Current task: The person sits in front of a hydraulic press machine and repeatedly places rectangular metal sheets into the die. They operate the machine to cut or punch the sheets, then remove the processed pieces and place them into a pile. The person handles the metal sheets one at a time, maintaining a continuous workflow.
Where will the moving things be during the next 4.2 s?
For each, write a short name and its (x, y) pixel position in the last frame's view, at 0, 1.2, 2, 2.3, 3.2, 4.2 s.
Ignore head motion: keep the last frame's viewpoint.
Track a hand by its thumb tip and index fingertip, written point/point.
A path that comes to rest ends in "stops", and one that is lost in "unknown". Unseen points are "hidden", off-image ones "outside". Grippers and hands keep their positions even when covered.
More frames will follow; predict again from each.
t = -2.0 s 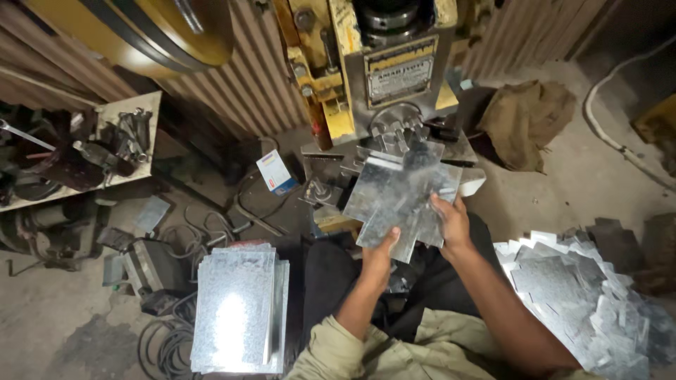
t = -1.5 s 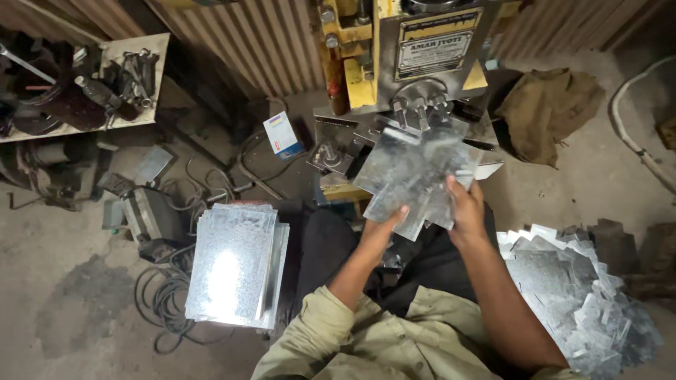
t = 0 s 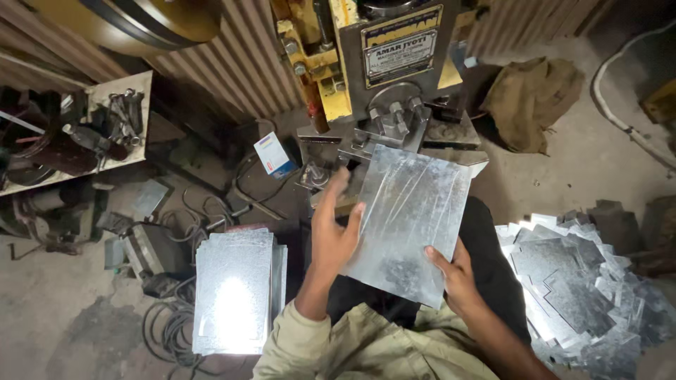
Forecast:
galvanized metal sheet: (408, 224) (388, 216) (392, 190) (381, 204) (401, 182) (402, 228)
left hand: (363, 207)/(345, 179) (368, 258)/(371, 248) (386, 211)/(380, 201) (381, 231)/(370, 223) (405, 258)/(404, 207) (379, 272)/(378, 258)
right hand: (430, 249)/(434, 229) (416, 250)/(414, 239) (450, 184)/(444, 173) (443, 196)/(440, 169) (427, 187)/(427, 175) (432, 241)/(434, 226)

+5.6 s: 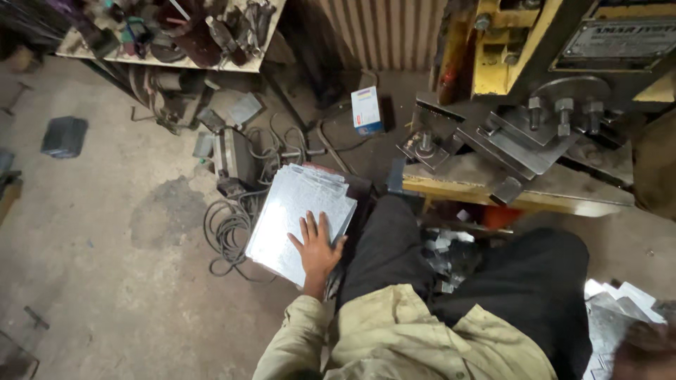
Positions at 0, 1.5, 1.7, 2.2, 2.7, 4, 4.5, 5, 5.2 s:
galvanized metal sheet: (299, 226) (598, 205) (595, 208) (522, 226) (550, 209) (605, 202) (610, 199) (540, 249) (545, 227)
left hand: (341, 239)/(320, 214) (507, 253)/(550, 227) (519, 230)/(554, 216) (463, 255)/(464, 240) (511, 234)/(503, 215) (516, 268)/(561, 229) (522, 231)/(562, 220) (471, 263)/(472, 250) (491, 258)/(489, 244)
right hand: outside (584, 229)/(579, 217) (588, 232)/(581, 219) (522, 275)/(519, 263) (580, 222)/(571, 214) (582, 209)/(597, 195) (600, 205)/(607, 192) (549, 277)/(552, 263) (576, 243)/(569, 233)

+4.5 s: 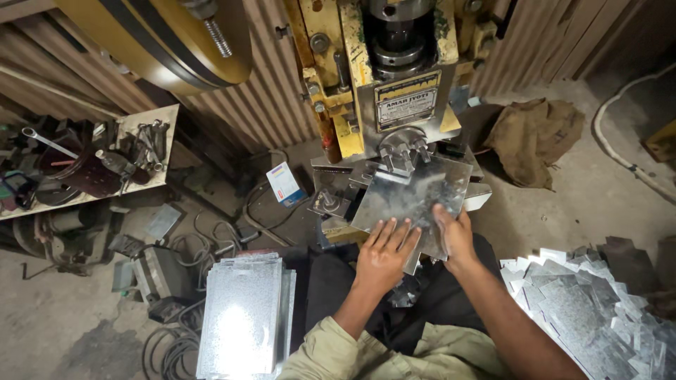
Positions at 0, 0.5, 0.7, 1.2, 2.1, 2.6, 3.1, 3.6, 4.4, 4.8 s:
galvanized metal sheet: (412, 206) (415, 258) (407, 241) (411, 217) (450, 223) hidden hidden hidden hidden hidden
galvanized metal sheet: (241, 319) (241, 319) (241, 319) (241, 319) (241, 319) (236, 338) (365, 266) (411, 223) (418, 247) (407, 243)
left hand: (400, 249)/(417, 228) (390, 293)/(388, 282) (401, 280)/(397, 269) (396, 247)/(392, 241) (330, 252)/(340, 244) (279, 344)/(270, 315) (329, 281)/(314, 258) (388, 253)/(382, 227) (383, 295)/(384, 269) (401, 286)/(387, 266)
right hand: (438, 203)/(439, 192) (445, 272)/(444, 260) (445, 237)/(440, 231) (442, 227)/(438, 215) (482, 232)/(487, 219) (546, 273)/(534, 275) (436, 292)/(434, 276) (436, 247)/(428, 239) (442, 261)/(425, 254) (441, 266)/(440, 249)

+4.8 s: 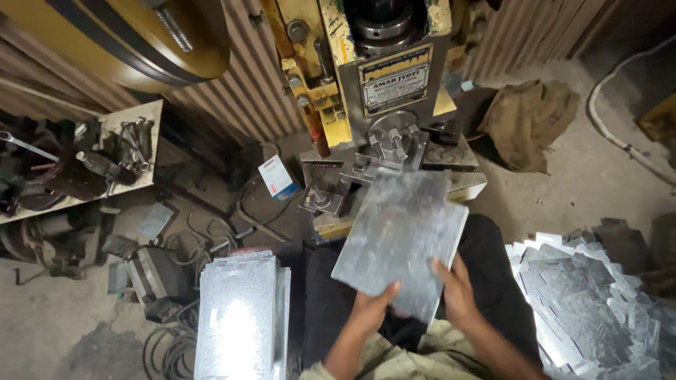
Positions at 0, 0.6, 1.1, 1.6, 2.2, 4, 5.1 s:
galvanized metal sheet: (401, 241) (399, 217) (428, 243) (402, 217) (406, 220) hidden hidden
galvanized metal sheet: (238, 319) (238, 319) (238, 319) (238, 319) (238, 319) (227, 334) (432, 217)
left hand: (397, 284)/(383, 263) (397, 242)/(387, 228) (373, 334)/(404, 294) (387, 281)/(401, 242) (392, 258)/(405, 237) (276, 341)/(251, 321) (391, 263)/(381, 236)
right hand: (436, 262)/(436, 245) (452, 226)/(473, 201) (443, 272)/(450, 257) (424, 213)/(425, 201) (463, 227)/(439, 220) unknown

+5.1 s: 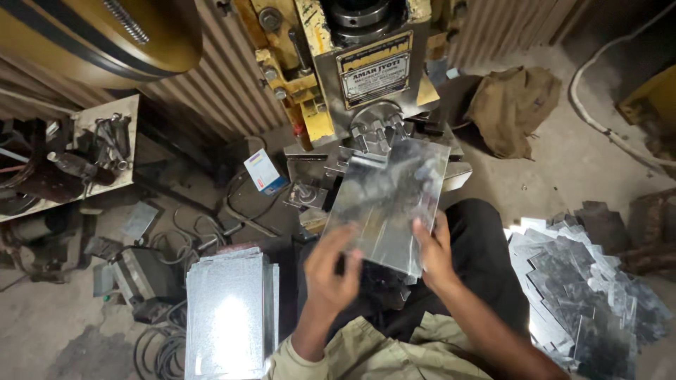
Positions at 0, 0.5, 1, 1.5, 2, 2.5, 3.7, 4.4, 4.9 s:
galvanized metal sheet: (389, 206) (378, 199) (373, 246) (369, 205) (366, 207) (389, 236) (376, 226) (375, 190) (367, 203)
left hand: (364, 250)/(353, 224) (373, 235)/(382, 212) (364, 284)/(361, 272) (380, 228)/(368, 213) (380, 232)/(365, 217) (355, 311)/(390, 276) (354, 272)/(349, 255) (370, 220)/(359, 207) (347, 225)/(352, 220)
right hand: (417, 226)/(420, 213) (415, 211)/(415, 199) (410, 266)/(409, 252) (420, 195)/(414, 186) (424, 201)/(420, 175) (415, 244)/(422, 229) (408, 248)/(405, 247) (410, 188)/(408, 177) (421, 192)/(417, 184)

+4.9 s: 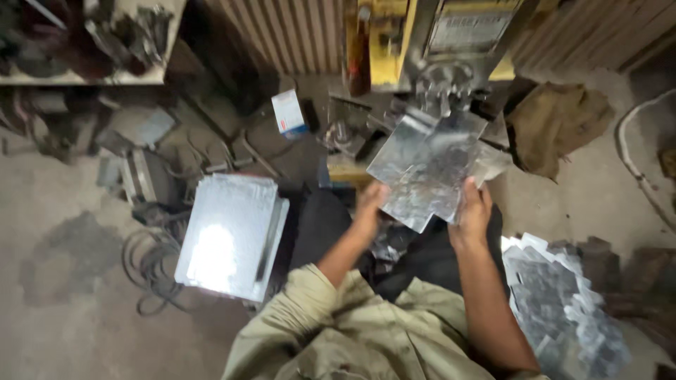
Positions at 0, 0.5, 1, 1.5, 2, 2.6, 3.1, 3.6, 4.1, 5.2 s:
galvanized metal sheet: (428, 169) (591, 240) (597, 379) (597, 379) (597, 379) (597, 379) (597, 379) (597, 379) hidden hidden
galvanized metal sheet: (227, 235) (229, 245) (296, 234) (445, 208) (444, 168) (440, 204) (425, 186) (431, 171) (447, 196) (444, 170)
left hand: (383, 189)/(387, 186) (277, 245)/(248, 226) (277, 243)/(270, 227) (406, 164)/(396, 135) (415, 233)/(431, 195) (385, 245)/(386, 225) (411, 221)/(405, 206) (416, 197)/(404, 180) (378, 293)/(413, 258) (405, 218)/(427, 200)
right hand: (472, 178)/(469, 169) (592, 258)/(580, 245) (456, 249)/(456, 235) (444, 258)/(441, 241) (448, 203)/(438, 199) (450, 229)/(440, 217) (455, 204)/(452, 194) (483, 191)/(508, 168) (452, 231)/(468, 221) (485, 190)/(460, 179)

